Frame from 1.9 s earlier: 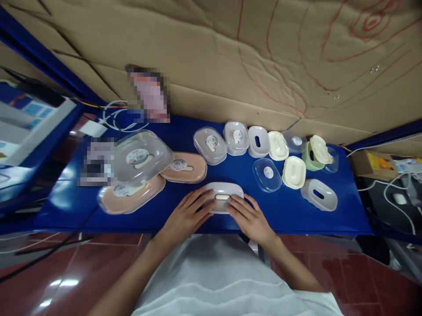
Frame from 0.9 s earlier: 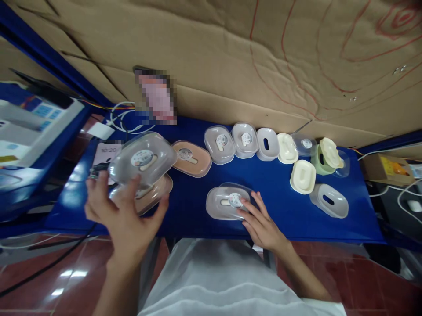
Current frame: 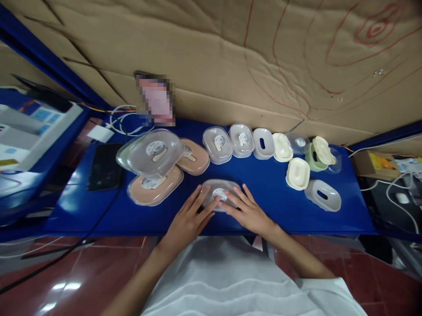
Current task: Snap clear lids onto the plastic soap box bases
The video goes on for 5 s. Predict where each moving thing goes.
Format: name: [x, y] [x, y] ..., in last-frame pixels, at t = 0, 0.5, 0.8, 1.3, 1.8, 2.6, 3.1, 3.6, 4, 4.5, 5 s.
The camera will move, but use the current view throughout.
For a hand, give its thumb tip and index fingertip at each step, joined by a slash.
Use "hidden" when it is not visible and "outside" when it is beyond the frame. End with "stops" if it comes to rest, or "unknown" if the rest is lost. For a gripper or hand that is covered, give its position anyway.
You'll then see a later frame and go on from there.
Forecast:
grey soap box base: [220, 196] [237, 146] [240, 135] stops
clear lid with sticker: [220, 194] [237, 143] [240, 131] stops
cream soap box tray: [298, 173] [298, 173] [307, 174] [234, 200] [232, 197] hidden hidden hidden hidden hidden hidden
grey soap box base: [263, 143] [263, 143] [263, 143] [263, 143] [257, 178] [231, 192] [232, 191] [229, 189] [228, 191] [239, 177] [274, 155]
clear lid with sticker: [299, 142] [299, 142] [299, 142] [299, 142] [299, 142] [291, 151] [275, 148] [229, 186] [228, 189] [240, 175] [275, 154]
cream soap box tray: [282, 147] [282, 147] [282, 147] [282, 147] [282, 147] [282, 147] [282, 147] [282, 147] [282, 147] [274, 171] [256, 194]
left hand: [210, 212]/[220, 198] [208, 208]/[217, 198] [213, 209]/[223, 200] [232, 214]/[239, 206] [220, 207]/[231, 192] [217, 205]/[224, 196] [219, 205]/[226, 197] [218, 203]/[217, 178] [218, 204]/[218, 183] [234, 192]/[229, 176] [241, 217]/[247, 210]
right hand: [230, 210]/[217, 204] [245, 164]/[241, 147] [275, 160]/[287, 145] [271, 185]/[265, 170] [263, 199]/[259, 184] [275, 163]/[280, 149] [272, 161]/[281, 150] [245, 205]/[234, 191] [239, 207]/[230, 196] [270, 192]/[276, 182] [287, 190]/[286, 172]

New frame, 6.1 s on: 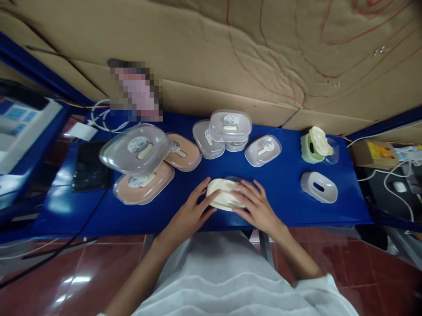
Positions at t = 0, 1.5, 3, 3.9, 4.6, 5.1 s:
grey soap box base: [319, 187] [319, 187] [220, 189] [224, 191] [225, 190] [226, 189]
clear lid with sticker: [232, 187] [259, 171] [259, 171] [224, 189] stops
left hand: [211, 208]/[219, 192] [207, 209]/[210, 207] [205, 206]/[215, 196] [212, 206]/[214, 183] stops
right hand: [235, 210]/[229, 194] [283, 185]/[292, 169] [226, 208]/[218, 195] [226, 207]/[223, 190] [230, 205]/[226, 192] [232, 204]/[227, 189]

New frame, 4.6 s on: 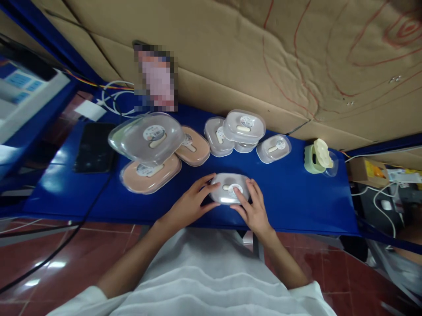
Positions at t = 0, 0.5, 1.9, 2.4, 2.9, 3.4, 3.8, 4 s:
grey soap box base: [274, 149] [274, 149] [266, 162] [261, 168] [277, 148] stops
clear lid with sticker: [274, 147] [274, 147] [267, 161] [262, 167] [278, 146] stops
grey soap box base: [229, 189] [230, 188] [207, 130] stops
clear lid with sticker: [231, 188] [231, 186] [208, 127] stops
green soap box base: [313, 161] [313, 161] [313, 161] [309, 168] [270, 193] [221, 187] [228, 179] [237, 181]
cream soap box tray: [323, 154] [323, 154] [323, 154] [322, 163] [295, 182] [271, 186] [257, 189] [259, 190]
left hand: [216, 202]/[219, 185] [217, 201]/[221, 184] [216, 206]/[228, 198] [246, 200]/[260, 186] [256, 202]/[266, 197] [207, 203]/[217, 197] [214, 197]/[225, 189] [224, 197]/[233, 191]
right hand: [233, 205]/[234, 191] [235, 203]/[235, 189] [269, 179]/[274, 164] [304, 176]/[312, 169] [294, 206]/[293, 199] [267, 203]/[269, 187] [261, 175]/[259, 178] [270, 170]/[264, 158]

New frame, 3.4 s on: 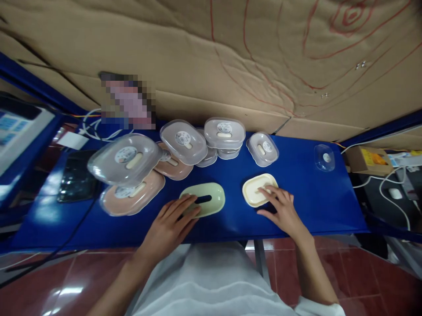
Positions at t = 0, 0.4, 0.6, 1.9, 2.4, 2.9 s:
green soap box base: [203, 199] [205, 191] [215, 192] [226, 198] [207, 196] [207, 198]
cream soap box tray: [260, 190] [243, 195] [245, 197] hidden hidden hidden
clear lid with sticker: [324, 157] [324, 157] [324, 157] [229, 196] [213, 192] [214, 195]
left hand: [193, 218]/[202, 210] [197, 211]/[204, 202] [207, 210]/[215, 202] [215, 212]/[223, 190] [198, 211]/[199, 190] [197, 214]/[195, 194]
right hand: [259, 208]/[259, 191] [246, 180]/[246, 183] [253, 175]/[248, 162] [235, 217]/[227, 204] [218, 213]/[207, 202] [221, 211]/[204, 210]

